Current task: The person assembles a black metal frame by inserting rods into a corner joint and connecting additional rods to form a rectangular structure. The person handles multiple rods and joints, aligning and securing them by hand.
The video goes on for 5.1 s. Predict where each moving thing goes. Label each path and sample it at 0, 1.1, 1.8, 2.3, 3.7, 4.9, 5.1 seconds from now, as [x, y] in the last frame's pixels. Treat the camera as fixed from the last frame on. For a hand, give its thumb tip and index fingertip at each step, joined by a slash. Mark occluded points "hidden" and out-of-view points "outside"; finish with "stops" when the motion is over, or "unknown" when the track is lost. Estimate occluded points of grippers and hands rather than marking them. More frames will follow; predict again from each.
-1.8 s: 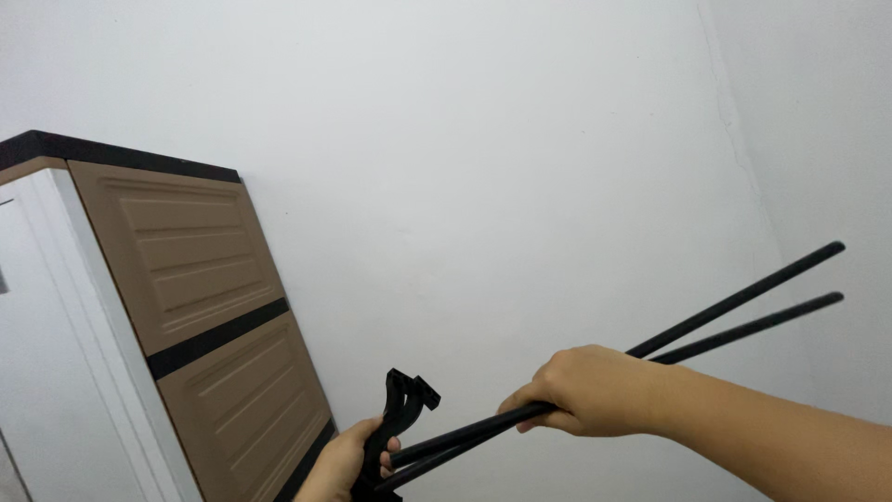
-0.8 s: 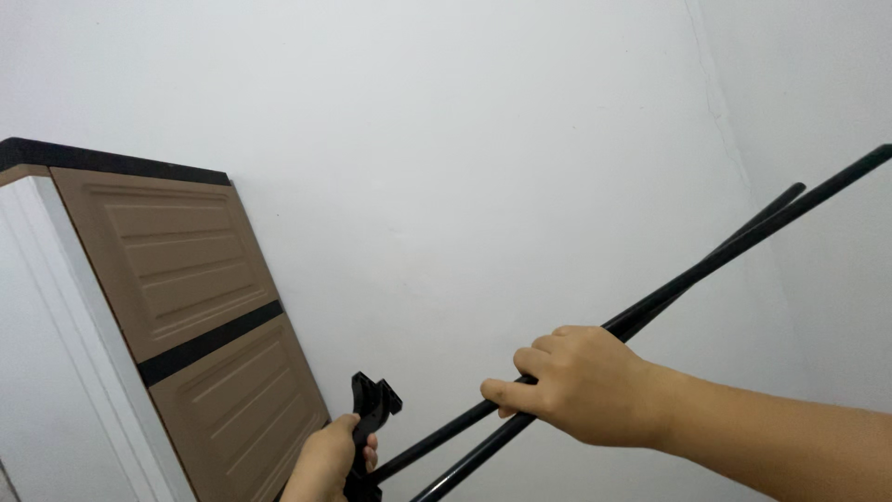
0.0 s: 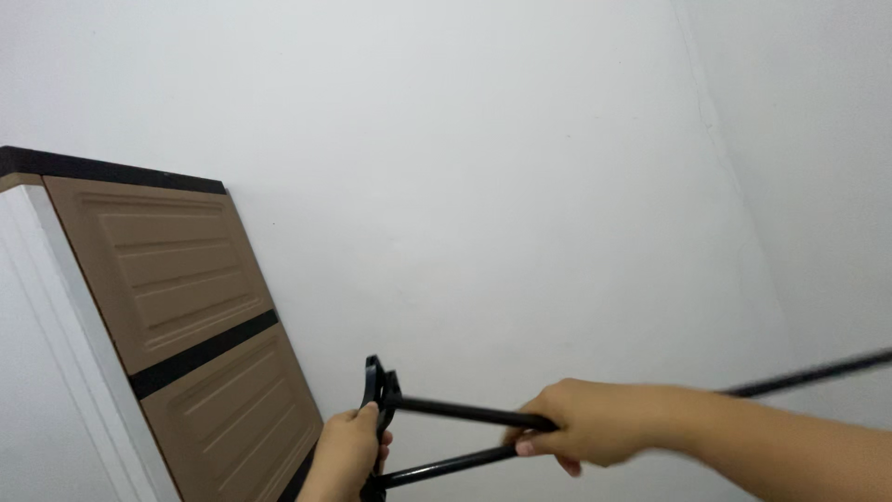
black metal rod: [739, 393] [634, 394] [519, 423] [458, 425] [611, 464] [551, 487] [550, 487]
black metal rod: [516, 418] [623, 387] [509, 375] [464, 405] [373, 447] outside outside
curved black plastic joint: [389, 411] [403, 380] [418, 311] [421, 411] [415, 429] hidden hidden
curved black plastic joint: [372, 404] [388, 359] [412, 316] [401, 385] [395, 437] [383, 377] [384, 391]
left hand: [368, 407]/[389, 432] [396, 354]/[413, 385] [409, 325]/[411, 315] [418, 365]/[422, 401] [417, 434]/[410, 435] [405, 385]/[404, 396] [404, 397]/[401, 404]
right hand: [525, 450]/[529, 461] [502, 427]/[494, 407] [487, 385]/[494, 440] [462, 435]/[485, 465] [469, 444]/[471, 442] [450, 420]/[462, 471] [444, 429]/[451, 478]

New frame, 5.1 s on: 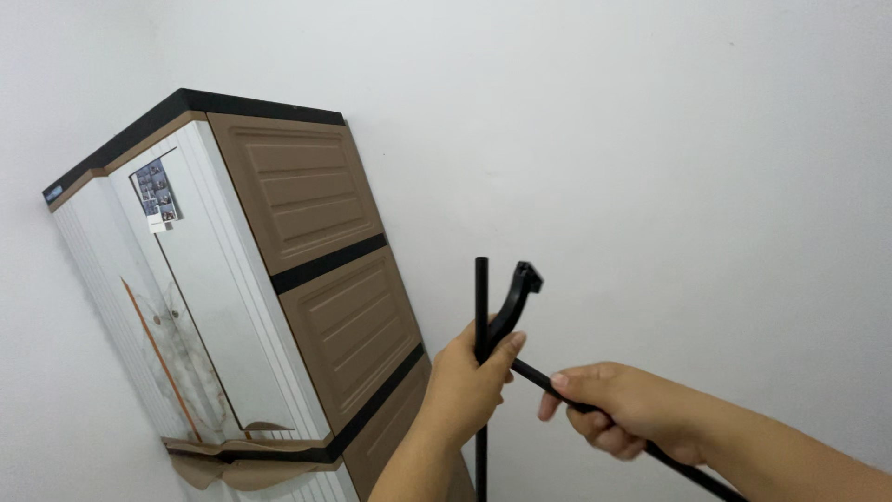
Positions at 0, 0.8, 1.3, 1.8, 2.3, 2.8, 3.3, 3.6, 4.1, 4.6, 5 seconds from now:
black metal rod: [659, 453] [692, 353] [721, 403] [544, 362] [525, 344] [616, 446] [660, 375] [661, 387] [541, 337] [673, 364] [671, 349]
black metal rod: [481, 435] [474, 397] [463, 390] [467, 399] [488, 381] [480, 399] [467, 398] [435, 407] [465, 418] stops
curved black plastic joint: hidden [498, 359] [486, 338] hidden hidden hidden [483, 330] [492, 288] [495, 315] [497, 364] [498, 358]
curved black plastic joint: [500, 326] [484, 337] [481, 285] [479, 285] [502, 266] [506, 288] [465, 289] [456, 279] [447, 320] [467, 346] [481, 330]
left hand: [520, 335]/[514, 342] [490, 308]/[493, 344] [492, 301]/[487, 333] [487, 307]/[482, 339] [502, 301]/[486, 322] [495, 305]/[485, 348] [463, 304]/[470, 345] [463, 297]/[455, 327] [446, 319]/[456, 333] [485, 301]/[485, 342] [505, 323]/[492, 356]
right hand: [553, 373]/[553, 418] [549, 358]/[538, 333] [536, 353]/[526, 351] [525, 365]/[524, 364] [517, 350]/[533, 381] [523, 361]/[538, 407] [526, 356]/[532, 340] [526, 359]/[534, 347] [529, 347]/[539, 355] [533, 384]/[519, 355] [532, 370]/[524, 347]

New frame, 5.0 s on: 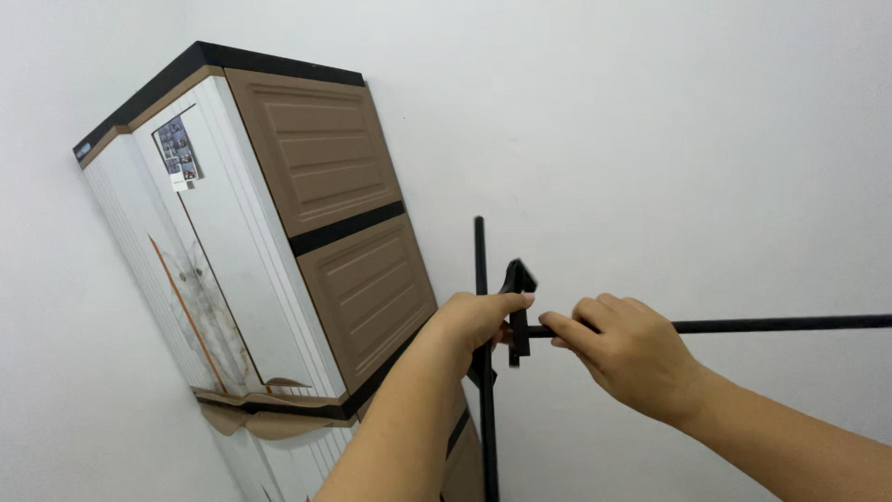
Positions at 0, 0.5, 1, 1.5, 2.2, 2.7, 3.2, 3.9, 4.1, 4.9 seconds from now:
black metal rod: [704, 326] [535, 332] [552, 334] [635, 430] [550, 326] [621, 431] [610, 399] [469, 340] [570, 388] [562, 420]
black metal rod: [486, 390] [486, 374] [493, 377] [481, 372] [507, 375] [483, 388] [453, 380] [429, 374] [441, 372] [435, 383]
curved black plastic joint: [519, 332] [524, 316] [523, 316] [551, 283] [548, 295] [546, 303] hidden hidden hidden [462, 314]
curved black plastic joint: [502, 304] [524, 275] [521, 271] [540, 272] [543, 268] [538, 291] [471, 287] [452, 293] [446, 290] [454, 304]
left hand: [527, 297]/[513, 330] [543, 299]/[528, 318] [539, 289]/[530, 310] [555, 301]/[542, 311] [543, 299]/[532, 314] [548, 319]/[541, 324] [483, 302]/[478, 316] [460, 308]/[451, 325] [459, 303]/[454, 320] [461, 321]/[456, 336]
right hand: [554, 345]/[546, 321] [541, 333]/[542, 366] [547, 350]/[561, 350] [554, 330]/[541, 372] [543, 336]/[539, 341] [542, 335]/[523, 375] [501, 350]/[498, 343] [480, 345]/[484, 353] [473, 344]/[481, 344] [476, 352]/[480, 379]

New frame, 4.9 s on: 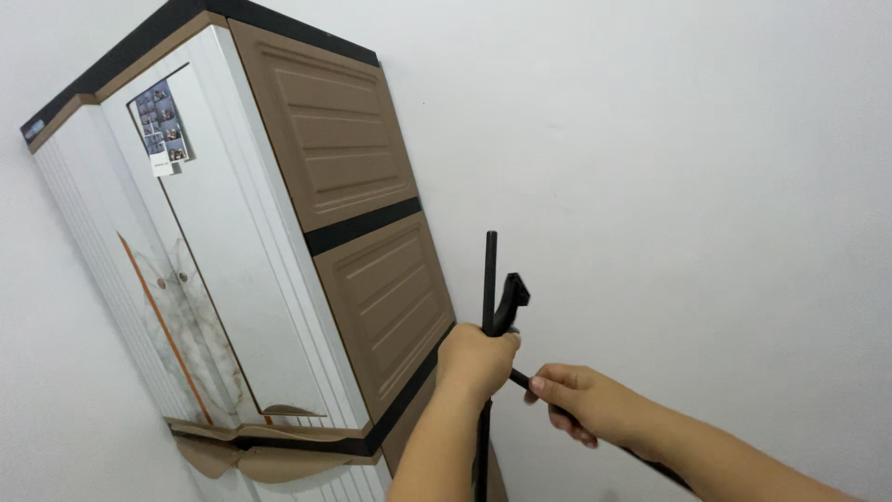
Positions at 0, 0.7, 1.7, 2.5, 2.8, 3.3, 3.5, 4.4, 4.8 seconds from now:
black metal rod: [655, 466] [731, 449] [548, 385] [666, 422] [541, 388] [717, 442] [705, 380] [793, 429] [707, 366]
black metal rod: [485, 416] [497, 434] [520, 451] [510, 442] [495, 445] [524, 460] [539, 448] [526, 463] [522, 463]
curved black plastic joint: [514, 330] hidden [535, 349] [515, 338] [518, 342] [530, 352] [527, 342] [531, 352] [525, 365]
curved black plastic joint: [503, 318] [512, 319] [521, 340] [497, 337] [506, 334] [512, 352] [510, 345] [513, 349] [503, 345]
left hand: [514, 338]/[506, 356] [527, 335]/[520, 366] [543, 355]/[535, 373] [519, 344]/[520, 364] [530, 351]/[523, 357] [532, 363]/[534, 385] [531, 349]/[536, 376] [535, 356]/[537, 386] [523, 330]/[528, 378]
right hand: [534, 377]/[538, 410] [544, 385]/[556, 399] [554, 398]/[544, 391] [536, 392]/[536, 379] [532, 396]/[522, 405] [560, 414]/[569, 413] [571, 391]/[558, 363] [569, 405]/[574, 395] [556, 383]/[557, 365]

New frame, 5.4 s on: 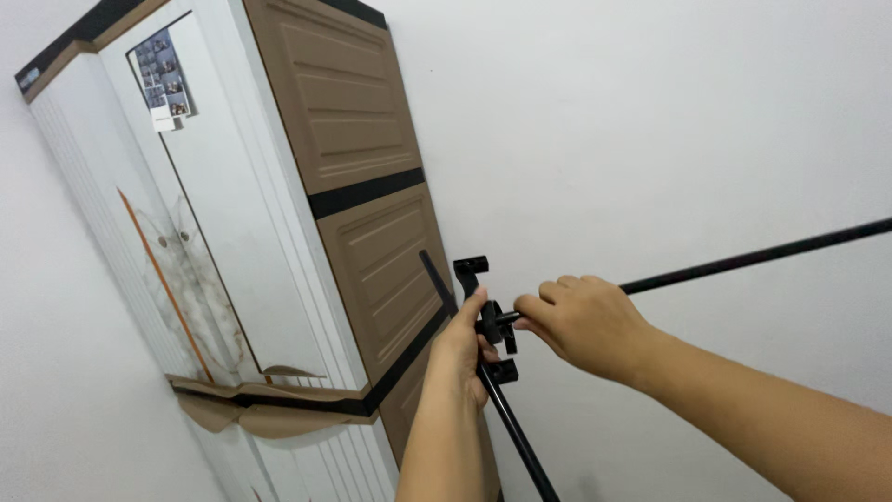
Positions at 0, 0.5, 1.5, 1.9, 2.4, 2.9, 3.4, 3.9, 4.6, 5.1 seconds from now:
black metal rod: [690, 273] [518, 333] [527, 352] [640, 431] [764, 424] [653, 365] outside [683, 380] outside outside
black metal rod: [499, 400] [505, 393] [511, 396] [517, 393] [569, 388] [622, 398] [637, 402] [645, 411] [640, 404] [655, 402]
curved black plastic joint: [496, 323] [502, 330] [515, 307] [517, 313] [582, 322] [643, 349] [664, 342] [672, 331] [658, 320] [667, 312]
curved black plastic joint: [474, 310] [484, 302] [497, 305] [498, 305] [568, 304] [632, 321] [644, 325] [646, 325] [638, 307] [645, 302]
left hand: [482, 285]/[488, 312] [511, 298]/[504, 321] [520, 318]/[510, 327] [525, 316]/[515, 332] [592, 304]/[583, 337] [655, 328]/[640, 357] [663, 333]/[665, 364] [674, 339]/[656, 364] [667, 319]/[654, 349] [676, 307]/[658, 339]
right hand: [515, 321]/[523, 305] [526, 332]/[535, 362] [537, 357]/[528, 374] [541, 357]/[533, 387] [608, 355]/[611, 355] [670, 367]/[672, 409] [711, 386]/[704, 386] [704, 385]/[685, 415] [704, 391]/[692, 380] [710, 370]/[697, 350]

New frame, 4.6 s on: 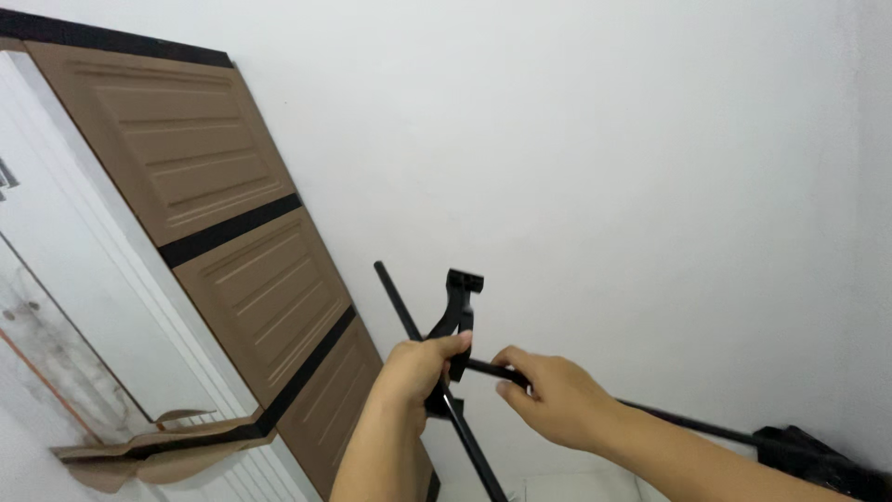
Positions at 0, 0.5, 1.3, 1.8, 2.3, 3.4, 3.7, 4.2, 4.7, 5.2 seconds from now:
black metal rod: [662, 416] [638, 410] [587, 455] [620, 434] [461, 405] [617, 425] [602, 459] [499, 463] [542, 484] [542, 467]
black metal rod: [453, 411] [460, 408] [460, 420] [451, 435] [443, 447] [390, 429] [400, 399] [432, 427] [443, 423] [469, 390]
curved black plastic joint: [463, 335] [464, 329] [471, 332] [455, 352] [452, 369] [423, 397] [438, 376] [475, 356] [475, 356] [432, 396]
curved black plastic joint: [446, 328] [448, 324] [448, 334] [439, 358] [435, 369] [407, 411] [423, 387] [457, 365] [452, 364] [444, 415]
left hand: [469, 333]/[462, 361] [469, 324]/[461, 353] [466, 346]/[462, 369] [456, 361]/[452, 383] [451, 372]/[445, 396] [418, 412]/[429, 422] [433, 418]/[450, 421] [465, 411]/[475, 438] [478, 422]/[485, 429] [455, 409]/[461, 426]
right hand: [499, 388]/[497, 377] [498, 371]/[494, 353] [486, 398]/[479, 413] [476, 404]/[474, 399] [464, 405]/[460, 431] [454, 427]/[450, 402] [405, 453]/[402, 425] [424, 400]/[441, 411] [426, 424]/[447, 418] [454, 356]/[458, 379]

